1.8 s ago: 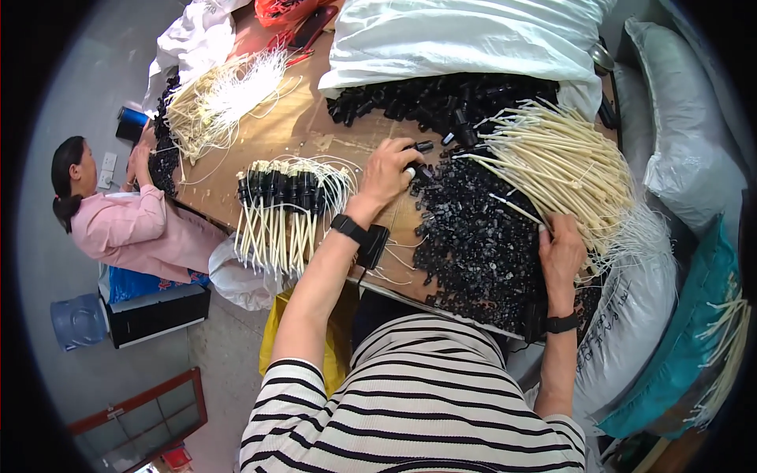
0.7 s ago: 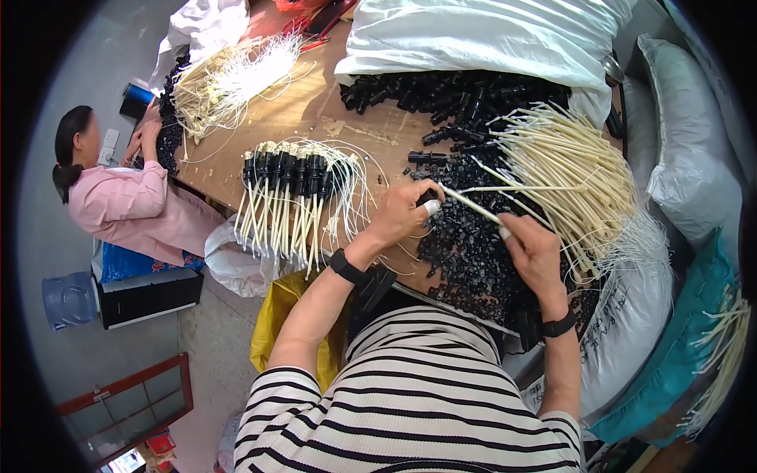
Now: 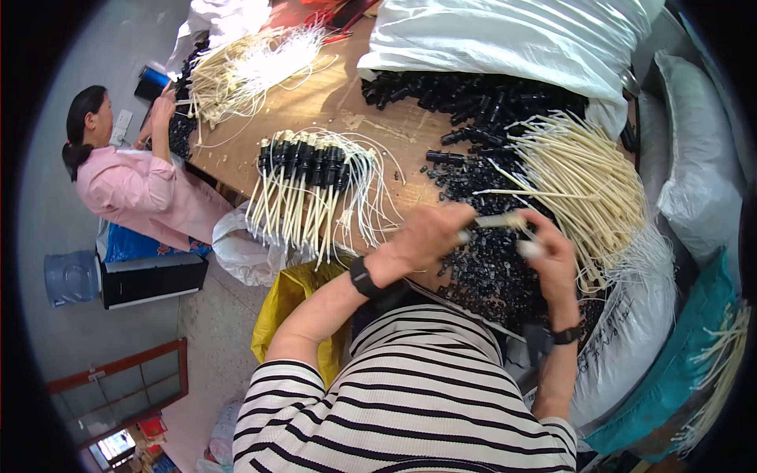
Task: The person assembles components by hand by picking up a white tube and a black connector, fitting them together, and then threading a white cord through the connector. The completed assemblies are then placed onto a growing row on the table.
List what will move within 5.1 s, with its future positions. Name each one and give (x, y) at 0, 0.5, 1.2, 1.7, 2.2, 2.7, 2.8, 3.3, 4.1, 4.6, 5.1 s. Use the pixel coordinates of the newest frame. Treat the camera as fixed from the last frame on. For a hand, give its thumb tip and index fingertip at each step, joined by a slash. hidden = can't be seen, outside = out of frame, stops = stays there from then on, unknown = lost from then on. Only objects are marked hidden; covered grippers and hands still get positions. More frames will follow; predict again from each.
white tube with cord: (455, 231) (424, 204) (442, 225) (443, 234) (457, 227) (450, 230) (448, 233) (439, 237) stops
black connector: (461, 227) (430, 201) (451, 228) (453, 239) (457, 231) (457, 233) (456, 239) (454, 239) stops
left hand: (458, 225)/(463, 215) (445, 217)/(448, 207) (440, 232)/(459, 218) (445, 242)/(468, 222) (456, 235)/(461, 220) (450, 232)/(454, 231) (447, 236)/(452, 235) (416, 185)/(425, 164) (433, 229)/(443, 220) (434, 235)/(443, 220) (445, 239)/(452, 229)
right hand: (535, 245)/(541, 253) (472, 242)/(483, 240) (477, 236)/(478, 231) (468, 242)/(467, 232) (473, 236)/(473, 232) (467, 240)/(465, 229) (464, 243)/(460, 236) (468, 231)/(467, 228) (463, 232)/(462, 228) (459, 238)/(459, 235) (461, 244)/(461, 235)

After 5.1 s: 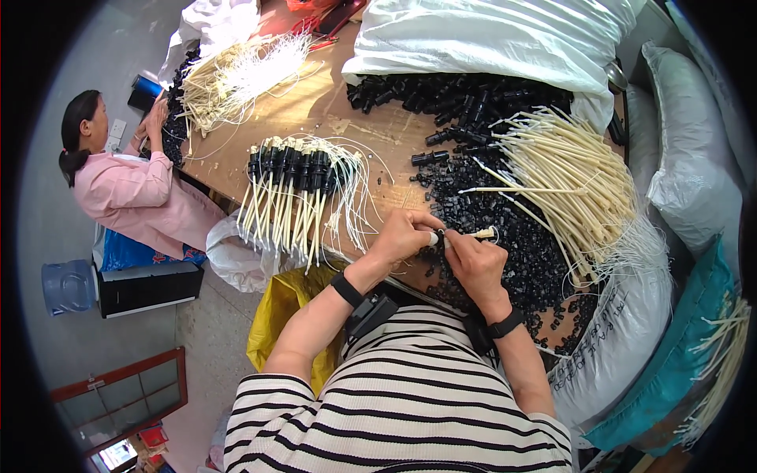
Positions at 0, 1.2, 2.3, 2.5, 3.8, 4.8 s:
black connector: (438, 239) (454, 238) hidden hidden hidden hidden
white tube with cord: (523, 189) (523, 189) (523, 189) (524, 190) (395, 208) (421, 234)
black connector: (429, 158) (429, 158) (429, 158) (435, 157) (416, 195) (439, 237)
left hand: (433, 238)/(441, 229) (445, 242)/(461, 223) (371, 171)/(380, 150) (426, 161)/(437, 137) (419, 212)/(421, 204) (428, 236)/(450, 218)
right hand: (449, 243)/(448, 234) (478, 235)/(474, 223) (498, 210)/(500, 197) (546, 196)/(546, 192) (519, 238)/(521, 234) (452, 240)/(449, 229)

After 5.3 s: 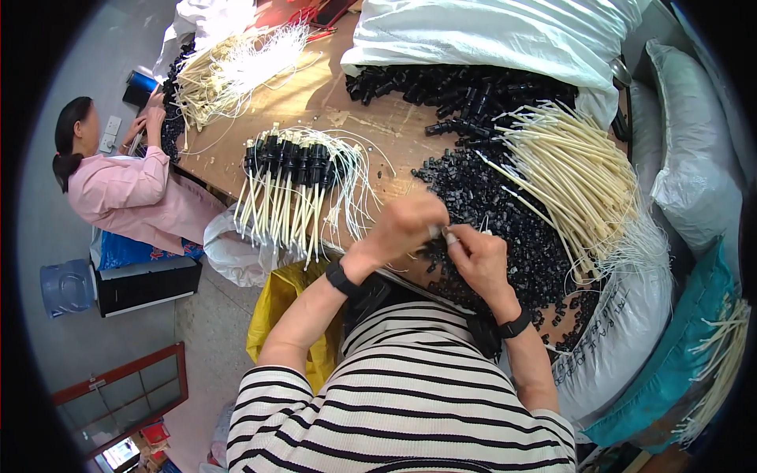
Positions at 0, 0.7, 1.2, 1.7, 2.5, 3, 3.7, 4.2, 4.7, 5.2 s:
white tube with cord: (426, 233) (441, 234) (441, 224) (430, 225) (285, 198) hidden hidden hidden hidden hidden
black connector: (438, 235) (458, 232) (460, 219) (468, 229) (309, 160) hidden hidden hidden hidden hidden
white tube with cord: (543, 220) (543, 220) (543, 220) (543, 220) (532, 211) (526, 206) (499, 222) (498, 235) (393, 201) (416, 213)
black connector: (440, 129) (440, 129) (440, 129) (440, 129) (440, 129) (439, 130) (430, 190) (469, 223) (408, 190) (435, 210)
left hand: (426, 209)/(437, 205) (413, 163)/(422, 156) (460, 216)/(467, 199) (456, 225)/(468, 207) (308, 167)/(305, 150) (438, 138)/(445, 127) (426, 195)/(440, 180) (463, 227)/(477, 220) (417, 200)/(420, 194) (424, 217)/(440, 199)
right hand: (452, 233)/(451, 229) (474, 222)/(472, 222) (466, 218)/(460, 219) (487, 217)/(481, 211) (453, 213)/(455, 185) (551, 225)/(555, 222) (490, 222)/(484, 206) (500, 227)/(499, 205) (508, 234)/(510, 234) (465, 224)/(465, 219)

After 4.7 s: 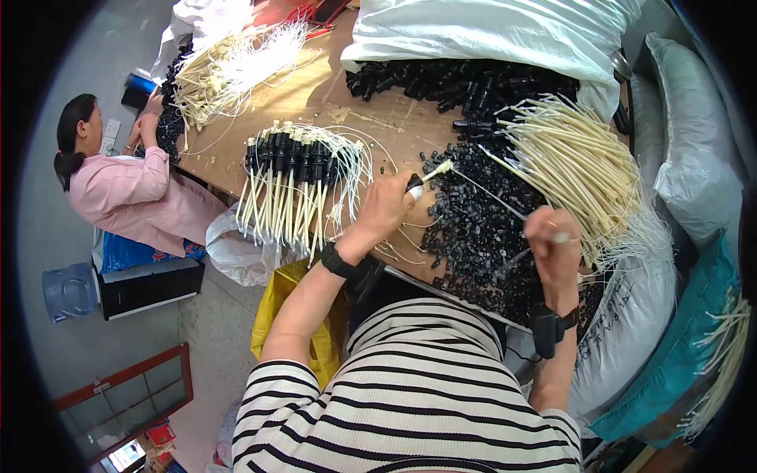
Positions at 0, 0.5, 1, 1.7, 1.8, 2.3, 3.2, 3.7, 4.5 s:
white tube with cord: (397, 195) (421, 207) (430, 219) (441, 216) (443, 221) (443, 228) (450, 211) (442, 215) (290, 186)
black connector: (413, 184) (440, 205) (448, 221) (453, 219) (454, 223) (460, 226) (470, 210) (478, 220) (321, 154)
left hand: (421, 195)/(425, 189) (428, 211)/(444, 194) (440, 227)/(462, 201) (444, 217)/(450, 215) (444, 219)/(450, 217) (440, 185)/(446, 173) (464, 201)/(481, 184) (467, 219)/(483, 198) (326, 161)/(322, 143)
right hand: (514, 227)/(515, 227) (470, 219)/(470, 213) (462, 227)/(459, 216) (460, 223)/(458, 207) (460, 224)/(456, 210) (469, 219)/(466, 215) (473, 209)/(471, 209) (498, 211)/(491, 203) (467, 210)/(469, 197)

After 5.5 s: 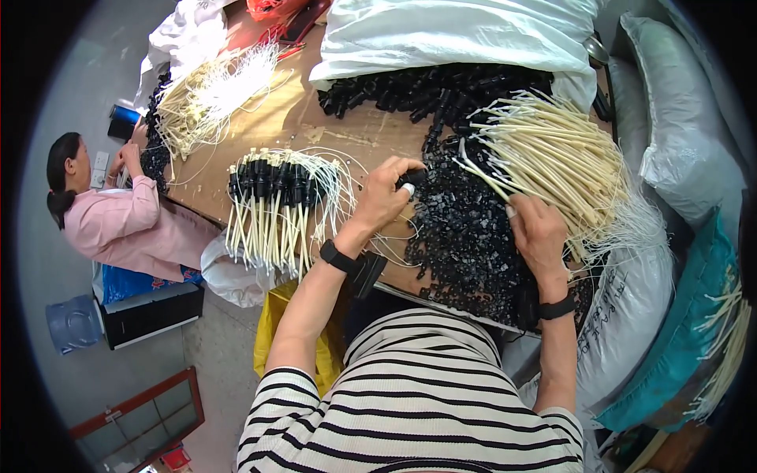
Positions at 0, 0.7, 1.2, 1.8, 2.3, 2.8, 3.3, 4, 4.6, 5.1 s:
white tube with cord: (504, 195) (482, 226) (416, 214) (404, 227) (409, 236) (428, 239) (416, 226) (412, 233) (402, 234) (387, 240)
black connector: (410, 179) (408, 204) (429, 208) (429, 228) (429, 235) (445, 236) (447, 228) (435, 230) (431, 232) (420, 234)
left hand: (406, 184)/(420, 162) (418, 205)/(427, 200) (430, 217)/(435, 209) (415, 226)/(435, 211) (427, 233)/(426, 233) (382, 183)/(388, 169) (437, 221)/(451, 208) (432, 226)/(434, 219) (428, 237)/(436, 219) (419, 239)/(427, 220)
right hand: (517, 210)/(515, 201) (497, 232)/(504, 200) (441, 246)/(441, 225) (447, 230)/(446, 223) (440, 239)/(437, 230) (461, 227)/(459, 226) (459, 218)/(455, 216) (451, 229)/(450, 221) (460, 243)/(445, 225) (446, 243)/(433, 227)

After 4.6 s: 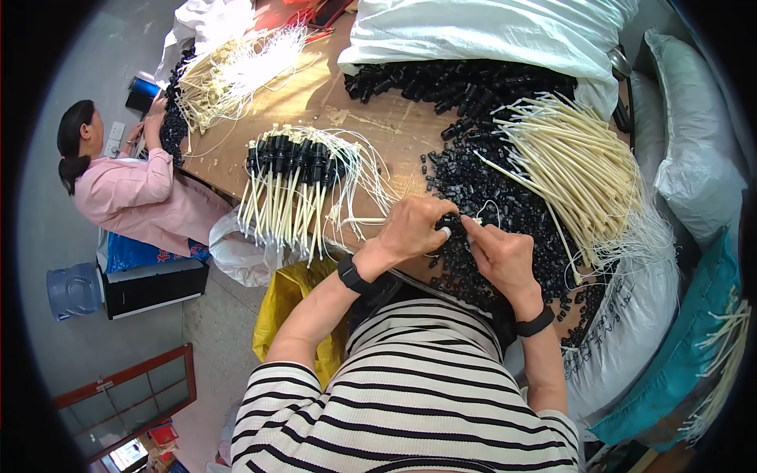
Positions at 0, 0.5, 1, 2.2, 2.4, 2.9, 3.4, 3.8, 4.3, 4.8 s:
white tube with cord: (420, 221) (405, 226) (366, 211) hidden hidden hidden hidden hidden hidden hidden
black connector: (450, 222) (440, 223) (397, 202) hidden hidden hidden hidden hidden hidden hidden
white tube with cord: hidden hidden hidden (513, 209) (495, 232) (406, 192) (426, 206) (423, 215) (432, 222) (439, 227)
black connector: hidden hidden hidden (430, 171) (455, 207) (420, 185) (437, 204) (442, 213) (444, 224) (457, 228)
left hand: (445, 227)/(455, 210) (436, 228)/(446, 210) (387, 201)/(393, 192) (430, 178)/(443, 160) (442, 200)/(465, 193) (433, 202)/(436, 188) (434, 217)/(443, 202) (427, 219)/(446, 204) (437, 223)/(449, 211) (420, 170)/(424, 160)
right hand: (477, 237)/(464, 216) (463, 235)/(452, 217) (440, 210)/(439, 191) (503, 209)/(501, 192) (474, 222)/(472, 204) (526, 230)/(529, 231) (457, 225)/(458, 216) (464, 221)/(463, 215) (457, 228)/(455, 214) (471, 220)/(469, 217)

